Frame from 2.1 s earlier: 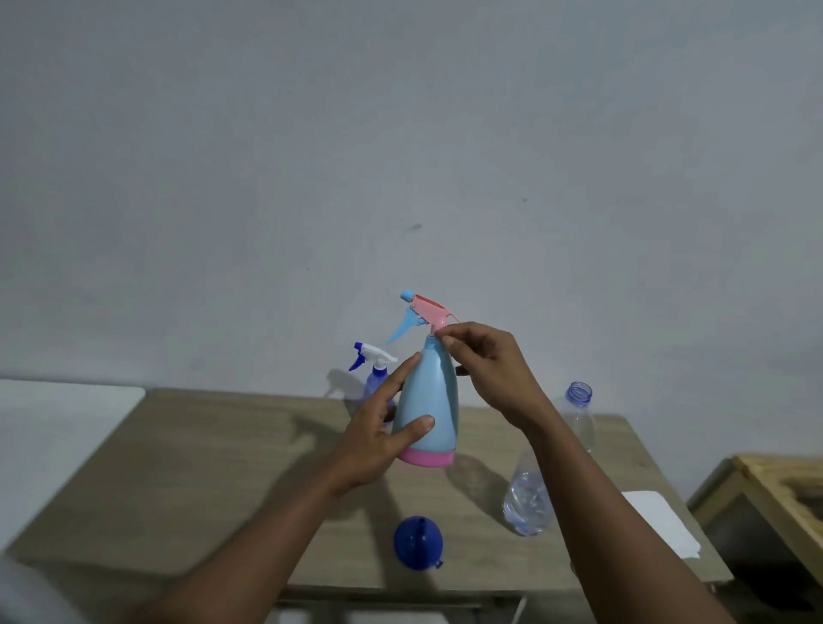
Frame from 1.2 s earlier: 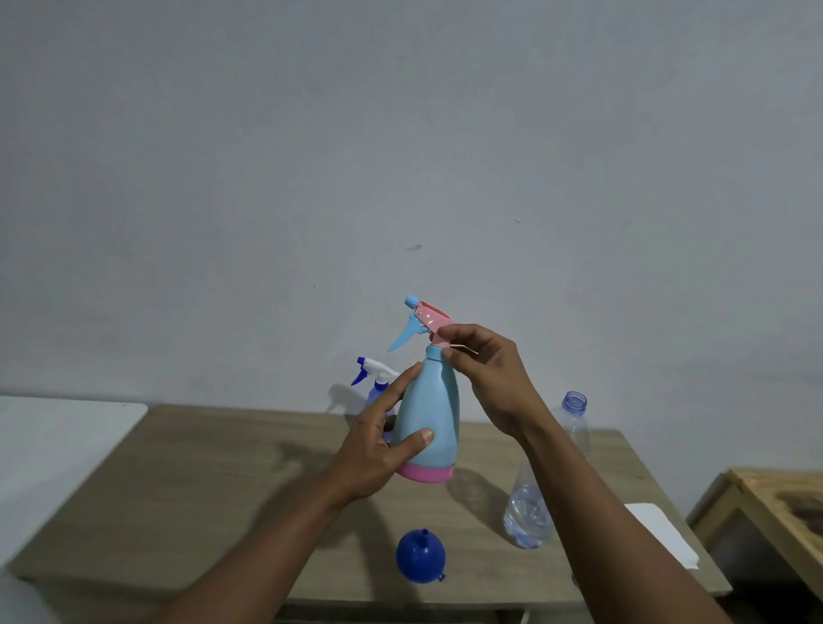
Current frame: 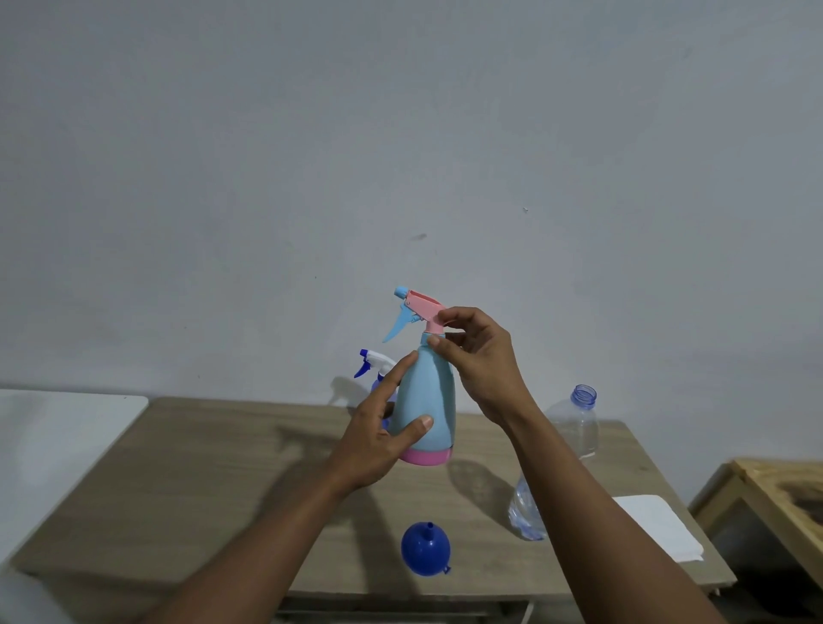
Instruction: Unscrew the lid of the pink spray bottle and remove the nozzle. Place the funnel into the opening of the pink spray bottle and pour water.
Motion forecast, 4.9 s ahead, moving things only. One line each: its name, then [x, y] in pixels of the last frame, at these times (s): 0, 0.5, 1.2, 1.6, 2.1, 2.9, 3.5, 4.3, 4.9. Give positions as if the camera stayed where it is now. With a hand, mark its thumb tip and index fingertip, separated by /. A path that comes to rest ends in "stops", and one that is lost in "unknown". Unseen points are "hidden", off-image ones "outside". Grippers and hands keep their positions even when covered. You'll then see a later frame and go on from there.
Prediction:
light blue spray bottle with pink base: [426, 403] [420, 405] [377, 479] [372, 505] [371, 509] [373, 510] stops
pink and blue spray nozzle: [422, 308] [420, 306] [463, 404] [461, 475] [457, 474] [461, 483] stops
blue plastic funnel: [426, 548] [426, 548] [426, 548] [426, 548] [426, 548] [425, 536] [403, 447] [379, 468] [376, 468]
left hand: [434, 415]/[414, 353] [429, 418]/[410, 358] [386, 500]/[366, 445] [382, 527]/[362, 479] [371, 533]/[359, 486] [372, 533]/[358, 485] [368, 529]/[358, 490] [365, 531]/[357, 495] [387, 500]/[355, 444]
right hand: [433, 338]/[438, 320] [438, 336]/[438, 317] [473, 415]/[471, 408] [469, 488]/[468, 484] [477, 497]/[471, 487] [448, 555]/[441, 557] [434, 449]/[427, 444] [412, 466]/[403, 462] [509, 484]/[518, 486]

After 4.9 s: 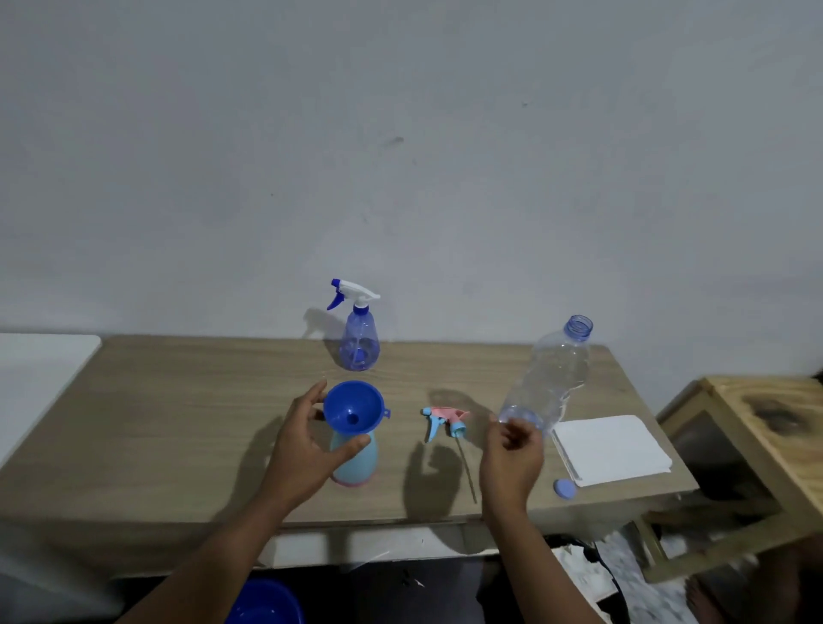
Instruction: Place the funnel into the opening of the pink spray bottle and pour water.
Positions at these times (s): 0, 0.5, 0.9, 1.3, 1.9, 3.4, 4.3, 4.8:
clear plastic water bottle: [547, 380] [542, 390] [533, 372] [486, 444] [481, 444] [521, 401] [545, 391] [545, 391]
right hand: [494, 419]/[504, 421] [530, 376]/[567, 366] [517, 356]/[556, 314] [432, 419]/[435, 352] [421, 433]/[415, 372] [502, 380]/[535, 337] [476, 420]/[473, 424] [386, 408]/[382, 421]

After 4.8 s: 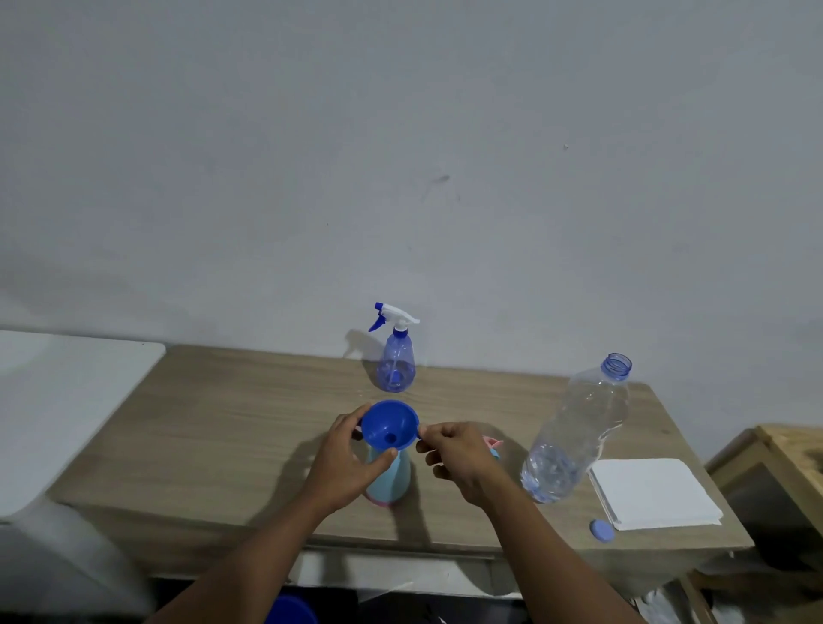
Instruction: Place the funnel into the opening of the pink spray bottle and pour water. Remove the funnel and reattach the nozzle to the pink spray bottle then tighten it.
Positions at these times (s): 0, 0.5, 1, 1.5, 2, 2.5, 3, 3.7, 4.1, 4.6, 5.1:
light blue spray bottle with pink base: [390, 475] [386, 468] [388, 467] [387, 464] [385, 463] [391, 457] [414, 431] [451, 419] [456, 415] [463, 394] [465, 391]
pink and blue spray nozzle: [492, 444] [492, 444] [492, 444] [463, 412] [446, 402] [450, 350] [467, 232] [485, 321] [494, 320] [508, 285] [505, 278]
blue plastic funnel: [390, 426] [444, 410] [440, 488] [436, 494] stops
left hand: [394, 452]/[376, 407] [387, 471]/[370, 433] [392, 469]/[382, 435] [388, 479]/[380, 437] [385, 490]/[375, 435] [398, 479]/[382, 426] [420, 450]/[404, 386] [462, 441]/[436, 364] [466, 431]/[437, 360] [477, 439]/[438, 347] [477, 432]/[445, 342]
right hand: [423, 427]/[418, 441] [471, 428]/[463, 429] [455, 508]/[451, 502] [487, 450]/[481, 442] [471, 446]/[477, 441] [479, 402]/[490, 384] [464, 273]/[488, 254] [457, 343]/[466, 303] [465, 347]/[475, 294] [484, 309]/[491, 272] [483, 303]/[491, 263]

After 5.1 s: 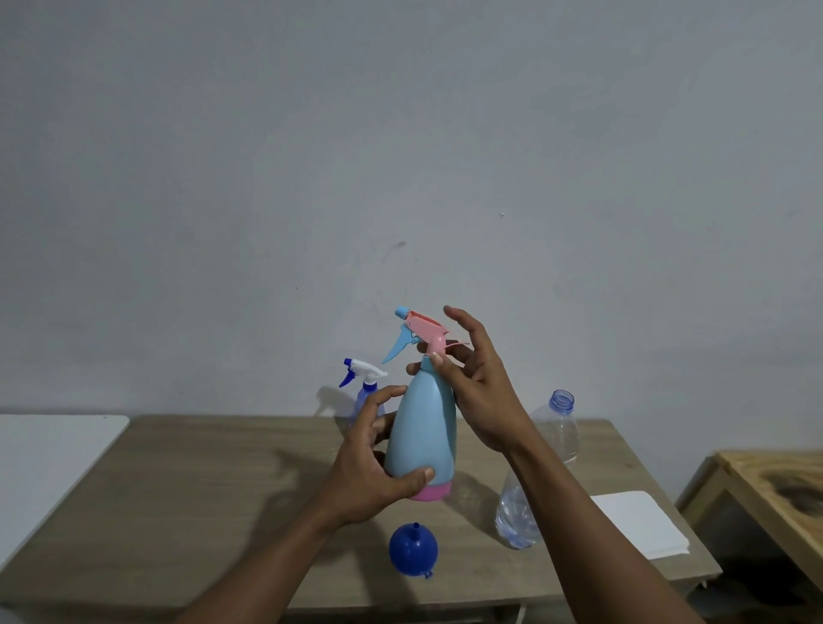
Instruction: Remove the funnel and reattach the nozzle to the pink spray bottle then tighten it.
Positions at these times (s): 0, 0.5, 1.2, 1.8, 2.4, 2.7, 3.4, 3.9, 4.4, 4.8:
light blue spray bottle with pink base: [423, 434] [423, 430] [419, 432] [420, 432] [415, 430] [414, 432] [415, 428] [412, 428] [425, 451] [454, 559]
pink and blue spray nozzle: [424, 331] [429, 326] [423, 331] [427, 329] [420, 328] [423, 331] [425, 328] [425, 329] [440, 356] [438, 453]
left hand: [436, 472]/[404, 389] [436, 471]/[407, 386] [434, 474]/[401, 387] [433, 471]/[404, 387] [427, 468]/[399, 386] [427, 470]/[401, 389] [432, 467]/[403, 387] [433, 467]/[403, 388] [439, 492]/[409, 417] [370, 517]/[342, 487]
right hand: [431, 351]/[437, 317] [439, 357]/[431, 344] [429, 364]/[424, 349] [427, 365]/[425, 340] [429, 362]/[418, 336] [423, 369]/[419, 344] [423, 360]/[420, 326] [423, 363]/[419, 323] [417, 364]/[412, 360] [424, 458]/[417, 474]

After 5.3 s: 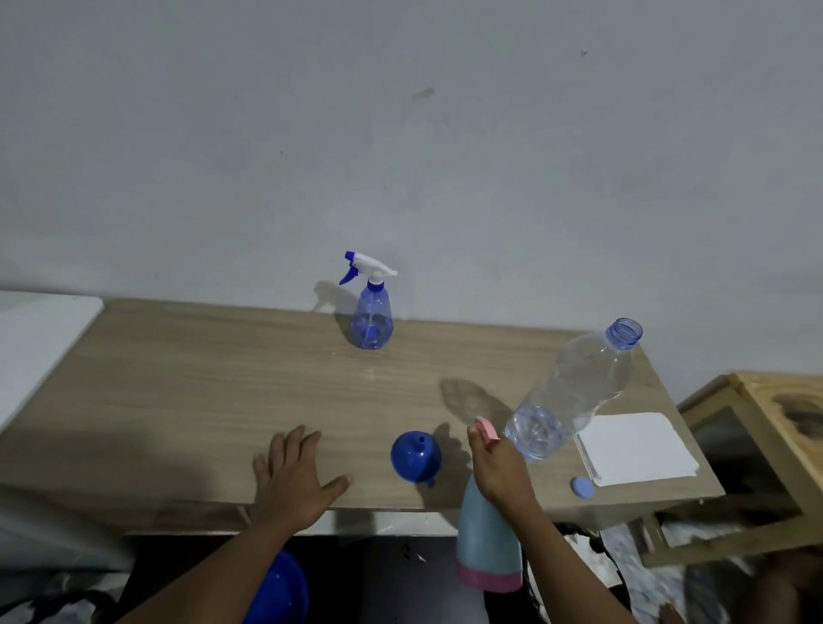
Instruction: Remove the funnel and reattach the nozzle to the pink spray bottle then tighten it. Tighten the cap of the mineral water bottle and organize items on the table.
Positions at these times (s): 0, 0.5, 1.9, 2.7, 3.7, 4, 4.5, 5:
light blue spray bottle with pink base: [489, 534] [457, 380] [421, 323] stops
pink and blue spray nozzle: [486, 431] [467, 320] [422, 279] stops
clear plastic water bottle: [574, 390] [574, 390] [574, 390] [595, 398] [608, 398] [614, 397] stops
blue bottle cap: [583, 486] [583, 486] [583, 486] [638, 389] [666, 327] [664, 328] [669, 328] [672, 328]
left hand: [351, 471]/[317, 429] [353, 444]/[322, 419] [355, 455]/[328, 429] [614, 415]/[583, 347] [605, 396]/[588, 337] [604, 395]/[595, 336] stops
right hand: [474, 422]/[466, 450] [462, 329]/[465, 330] [512, 497]/[505, 484] [627, 391]/[622, 377] [627, 331]/[629, 323] [629, 330]/[617, 302] [629, 332]/[611, 309] [622, 334]/[617, 317]

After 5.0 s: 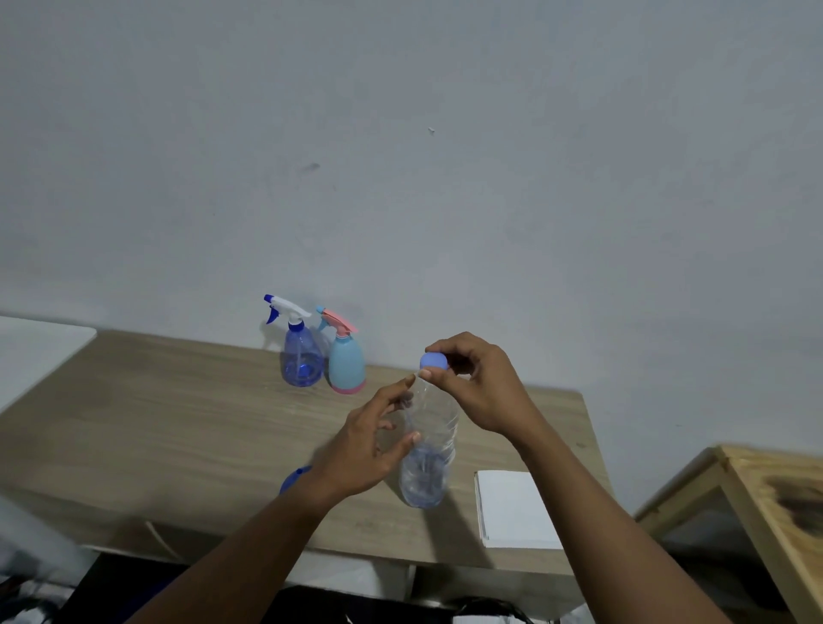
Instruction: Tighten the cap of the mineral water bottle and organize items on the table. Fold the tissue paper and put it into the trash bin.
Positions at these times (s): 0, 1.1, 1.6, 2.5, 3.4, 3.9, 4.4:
blue plastic funnel: [292, 480] [306, 486] [376, 385] [381, 375] [389, 379] stops
clear plastic water bottle: [428, 434] [442, 431] [441, 348] [428, 327] stops
blue bottle cap: [433, 363] [450, 369] [449, 287] [433, 267] stops
white tissue paper: [517, 509] [517, 509] [517, 509] [517, 509] [517, 509] [543, 504] [549, 503]
left hand: [419, 431]/[412, 373] [310, 506]/[298, 470] [372, 391]/[367, 365] [385, 406]/[372, 367] [484, 477]/[472, 459] [483, 475]/[482, 478] [493, 490]/[497, 481]
right hand: [423, 371]/[427, 355] [395, 487]/[439, 453] [399, 397]/[432, 376] [415, 400]/[459, 371] [577, 503]/[591, 475] [580, 503]/[597, 472] [580, 504]/[594, 469]

